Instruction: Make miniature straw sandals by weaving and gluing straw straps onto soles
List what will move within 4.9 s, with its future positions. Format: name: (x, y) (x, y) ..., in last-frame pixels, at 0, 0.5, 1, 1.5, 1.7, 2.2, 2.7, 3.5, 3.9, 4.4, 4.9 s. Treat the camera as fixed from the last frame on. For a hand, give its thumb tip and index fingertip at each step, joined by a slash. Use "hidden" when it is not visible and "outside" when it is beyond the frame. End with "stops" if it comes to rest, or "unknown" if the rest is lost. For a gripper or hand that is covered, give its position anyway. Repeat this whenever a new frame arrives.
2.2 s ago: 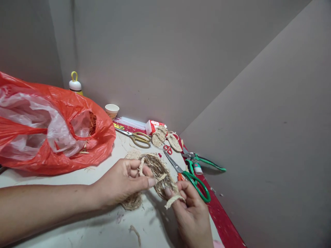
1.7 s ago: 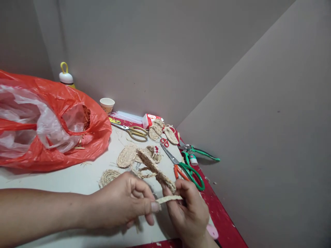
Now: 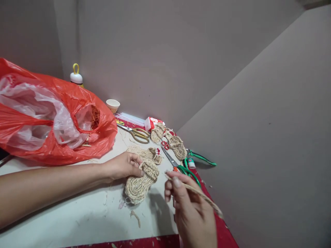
woven straw sandal with wide straps: (141, 181) (146, 181) (146, 181) (146, 182) (145, 183) (144, 185) (143, 184) (146, 178) (151, 176) (154, 179) (153, 179)
braided straw strap: (199, 194) (168, 194) (171, 186) (152, 184) (152, 180) (152, 179) (150, 177) (151, 171) (155, 169) stops
left hand: (147, 176)/(143, 168) (147, 176)/(145, 170) (146, 175)/(144, 169) (144, 177)/(144, 170) (144, 178)/(145, 173) (144, 180)/(147, 177) (143, 175)/(146, 178) (147, 168)/(147, 168) (152, 166)/(147, 164) stops
right hand: (175, 180)/(170, 175) (154, 184)/(155, 183) (162, 185)/(163, 182) unknown

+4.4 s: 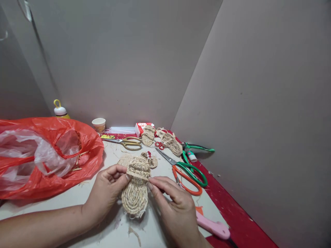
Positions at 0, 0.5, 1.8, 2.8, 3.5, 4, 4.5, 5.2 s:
woven straw sandal with wide straps: (137, 187) (135, 187) (136, 188) (138, 188) (132, 202) (133, 204) (135, 205) (133, 201)
braided straw strap: (138, 175) (137, 176) (137, 175) (139, 176) (132, 186) (135, 188) stops
left hand: (133, 175)/(130, 174) (133, 174)/(129, 174) (132, 175)/(128, 174) (127, 170)/(127, 155) (136, 190)/(137, 172) (137, 189)/(134, 179) (137, 191)/(135, 180) (137, 188)/(135, 182)
right hand: (152, 185)/(146, 183) (152, 186)/(146, 185) (147, 181)/(151, 177) (149, 178)/(148, 177) (141, 186)/(143, 185) (142, 185)/(143, 185) (143, 184)/(142, 182) (144, 192)/(143, 188)

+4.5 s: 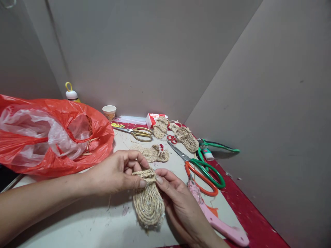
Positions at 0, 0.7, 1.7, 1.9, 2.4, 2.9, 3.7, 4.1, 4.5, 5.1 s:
woven straw sandal with wide straps: (148, 198) (145, 193) (146, 193) (145, 195) (145, 198) (144, 196) (142, 198) (143, 200) (143, 204) (140, 207)
braided straw strap: (148, 180) (148, 179) (148, 179) (148, 179) (148, 182) (145, 181) (157, 182) (154, 184) (154, 186) (155, 192)
left hand: (151, 184)/(149, 172) (152, 182)/(148, 174) (151, 183)/(149, 176) (152, 184)/(149, 177) (149, 187)/(148, 177) (141, 181)/(146, 175) (146, 186)/(149, 167) (139, 188)/(150, 174) (140, 192)/(151, 179) (147, 182)/(153, 181)
right hand: (157, 177)/(155, 175) (156, 185)/(156, 182) (153, 183)/(156, 184) (155, 184)/(154, 186) (154, 186)/(154, 194) (152, 186)/(154, 193) (156, 186)/(161, 193) (151, 185)/(155, 193) (151, 187)/(153, 193) (149, 189)/(151, 197)

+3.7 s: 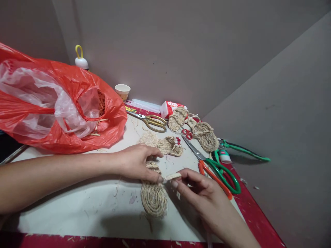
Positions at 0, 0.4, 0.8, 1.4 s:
woven straw sandal with wide straps: (153, 189) (153, 191) (154, 195) (151, 200)
braided straw strap: (172, 177) (168, 178) (168, 180) (169, 186)
left hand: (161, 180)/(163, 159) (149, 179)/(163, 166) (151, 184)/(164, 171) (163, 175)/(167, 174)
right hand: (172, 181)/(175, 189) (165, 179)/(168, 187) (164, 180)/(165, 187) (162, 182)/(163, 190)

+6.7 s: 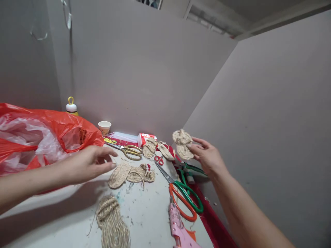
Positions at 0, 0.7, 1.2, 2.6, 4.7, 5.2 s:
woven straw sandal with thin straps: (183, 144) (114, 162) (121, 156) (124, 145) hidden (175, 149)
small pale straw sandal: (166, 151) (166, 143) (166, 137) (134, 148) hidden (173, 151)
small woven straw sandal: (150, 148) (150, 148) (150, 148) (151, 145) hidden (177, 147)
red plastic bag: (44, 140) (44, 140) (44, 140) (44, 140) (34, 140) (35, 141)

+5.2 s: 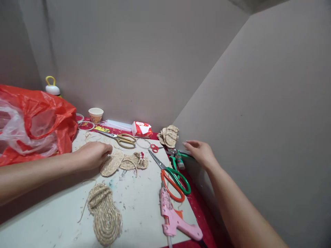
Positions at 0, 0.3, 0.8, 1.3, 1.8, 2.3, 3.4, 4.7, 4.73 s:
woven straw sandal with wide straps: (104, 213) (104, 213) (104, 213) (104, 213) (104, 213) (103, 203) (123, 176) stops
green and orange handled scissors: (167, 169) (167, 169) (166, 171) (166, 168) (152, 169) stops
left hand: (105, 156)/(107, 158) (106, 161)/(104, 163) (101, 171)/(96, 173) (99, 187)/(98, 186) (108, 185)/(110, 183) (116, 166)/(117, 167) (123, 198)/(115, 201) (124, 194)/(121, 207) (124, 194)/(121, 206)
right hand: (183, 143)/(184, 142) (180, 184)/(178, 180) (178, 190)/(175, 176) (180, 182)/(178, 176) (137, 209)/(136, 204) (116, 204)/(119, 211) (123, 201)/(122, 217) (126, 197)/(121, 214) (126, 198)/(121, 214)

